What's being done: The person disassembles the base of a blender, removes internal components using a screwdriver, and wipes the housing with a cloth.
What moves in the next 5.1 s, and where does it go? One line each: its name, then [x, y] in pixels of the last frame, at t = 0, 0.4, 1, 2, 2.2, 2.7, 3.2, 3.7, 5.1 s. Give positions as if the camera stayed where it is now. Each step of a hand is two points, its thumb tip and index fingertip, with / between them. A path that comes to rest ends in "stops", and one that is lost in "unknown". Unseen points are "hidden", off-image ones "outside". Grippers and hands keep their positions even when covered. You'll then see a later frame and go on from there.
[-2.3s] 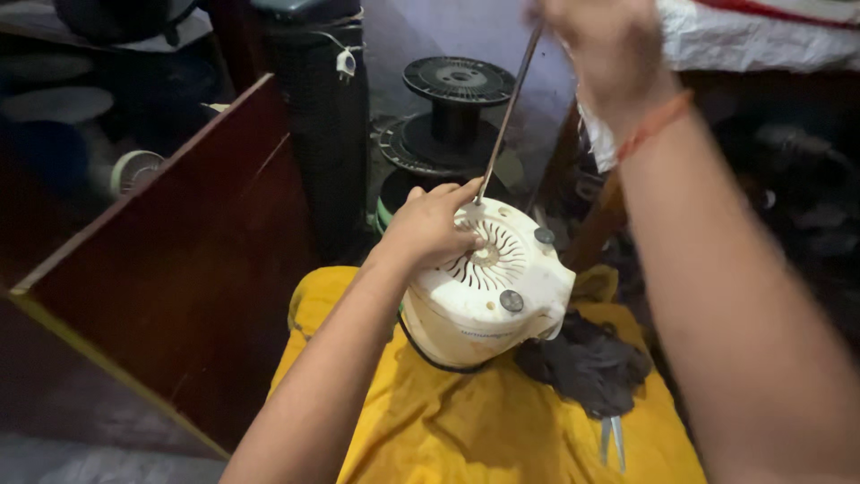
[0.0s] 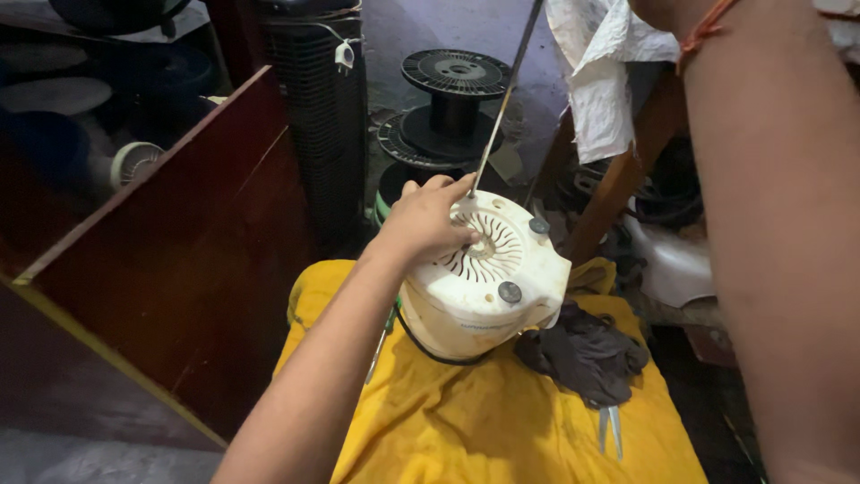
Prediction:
long screwdriver: hidden [524, 77] [539, 98] [664, 314] [652, 333] [684, 330] [650, 399] hidden hidden
dark cloth: [586, 354] [586, 354] [586, 354] [586, 354] [586, 354] [586, 354] [586, 354] [596, 314] [478, 224]
left hand: [474, 241]/[475, 175] [478, 242]/[479, 175] [473, 239]/[474, 179] [459, 209]/[453, 198] [457, 205]/[453, 195] [453, 209]/[450, 201] [453, 211]/[449, 206] [450, 208]/[448, 205] [438, 207]/[432, 192]

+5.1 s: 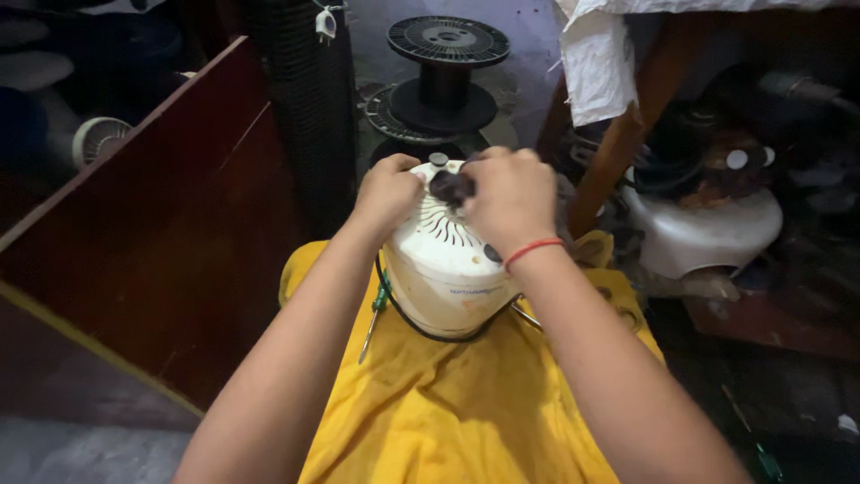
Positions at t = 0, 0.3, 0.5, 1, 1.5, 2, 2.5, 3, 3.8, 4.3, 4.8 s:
white blender base: [454, 258] [458, 261] [461, 258] [478, 214] [478, 223] [467, 269] [457, 287] [457, 286] [457, 284] stops
dark cloth: [454, 187] [510, 184] [581, 207] [578, 186] [575, 160] [552, 203] [499, 201] [510, 191] [503, 211] [511, 204] [523, 226]
left hand: [420, 176]/[415, 161] [401, 177]/[416, 155] [392, 183]/[412, 180] [369, 173]/[420, 167] [407, 163]/[420, 117] [460, 264]/[449, 143] [426, 299]/[436, 174] [460, 278]/[452, 172] [455, 278]/[456, 174] [458, 234]/[462, 178] [457, 226]/[460, 178]
right hand: [468, 195]/[469, 175] [523, 134]/[519, 126] [602, 176]/[595, 171] [553, 211]/[520, 202] [573, 171]/[534, 162] [566, 186]/[540, 180] [511, 200]/[501, 185] [488, 187]/[497, 177] [487, 214]/[485, 187] [521, 205]/[508, 185] [494, 202]/[497, 177]

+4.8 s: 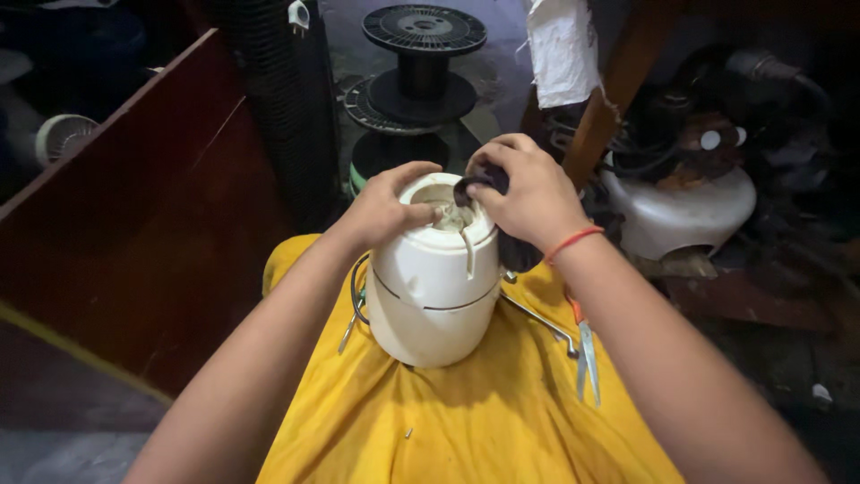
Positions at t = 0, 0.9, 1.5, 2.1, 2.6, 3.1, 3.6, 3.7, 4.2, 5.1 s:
dark cloth: [500, 215] [519, 247] [530, 250] [507, 242] [535, 261] [511, 248] [511, 245] [509, 243] [510, 240] [511, 250]
left hand: [436, 217]/[438, 170] [475, 249]/[434, 170] stops
right hand: [470, 192]/[472, 168] [470, 198]/[478, 183] [487, 207]/[493, 194] [455, 179]/[461, 168] [483, 204]/[483, 193] [461, 185]/[462, 173] [465, 188]/[466, 177] [460, 182]/[462, 171] [460, 183]/[459, 168] [474, 186]/[476, 178]

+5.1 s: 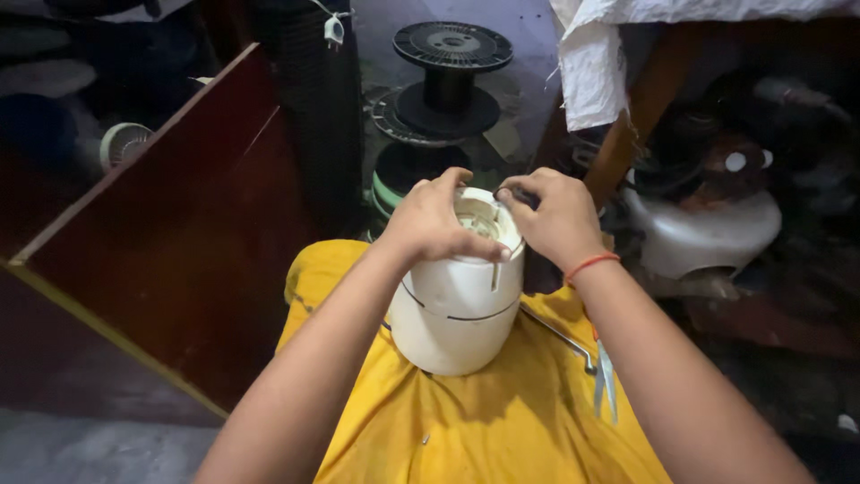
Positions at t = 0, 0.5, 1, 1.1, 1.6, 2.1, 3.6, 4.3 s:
dark cloth: [537, 262] [569, 243] [535, 255] [540, 256] [540, 288] stops
left hand: [499, 256]/[463, 174] [499, 254]/[464, 178] [502, 253]/[470, 187] [501, 252]/[466, 184] [475, 227]/[459, 185] [452, 207]/[456, 185] stops
right hand: [503, 198]/[505, 190] [579, 158]/[581, 156] [496, 212]/[494, 195] [509, 208]/[512, 197] [478, 190]/[492, 187] [504, 203]/[518, 204] [501, 203]/[517, 202] [519, 211]/[533, 215]

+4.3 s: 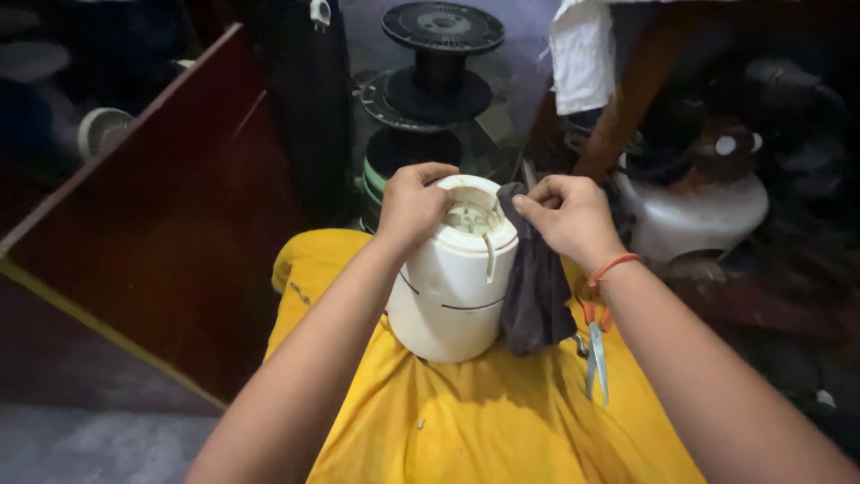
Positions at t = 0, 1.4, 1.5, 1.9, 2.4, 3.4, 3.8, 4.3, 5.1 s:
dark cloth: [533, 276] [531, 271] [539, 269] [540, 272] [529, 287] [533, 280] [541, 264] [547, 261] [535, 270]
right hand: [514, 197]/[527, 202] [479, 172]/[487, 170] [487, 176]/[491, 170] [512, 204]/[517, 191] [497, 219]/[502, 206] [458, 181]/[451, 169] [474, 181]/[470, 170] [482, 182]/[481, 170] [466, 172]/[469, 163]

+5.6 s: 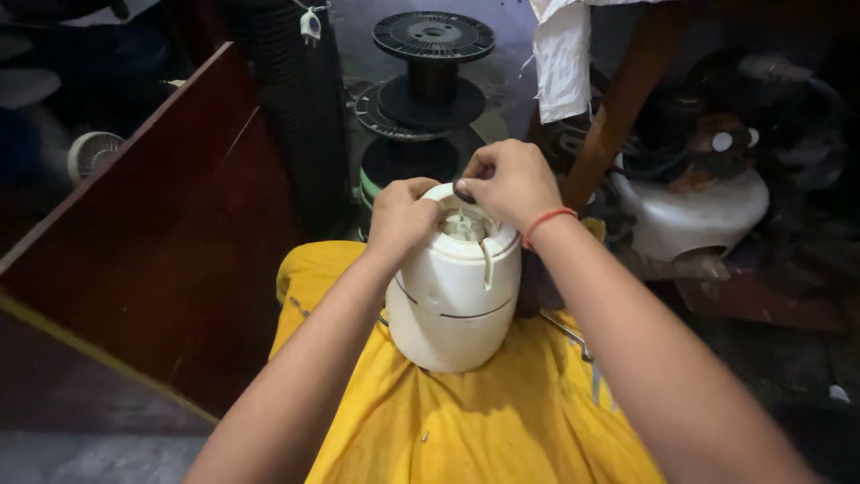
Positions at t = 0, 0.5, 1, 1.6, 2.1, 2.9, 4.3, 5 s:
dark cloth: [537, 282] [539, 284] [539, 273] [540, 278] [534, 292] [535, 310] [536, 315] [538, 301]
right hand: [461, 188]/[468, 179] [466, 195]/[471, 186] [470, 184]/[476, 175] [456, 190]/[461, 181] [458, 193]/[463, 187] [500, 219]/[508, 214] [500, 233]/[504, 224] [522, 204]/[519, 203]

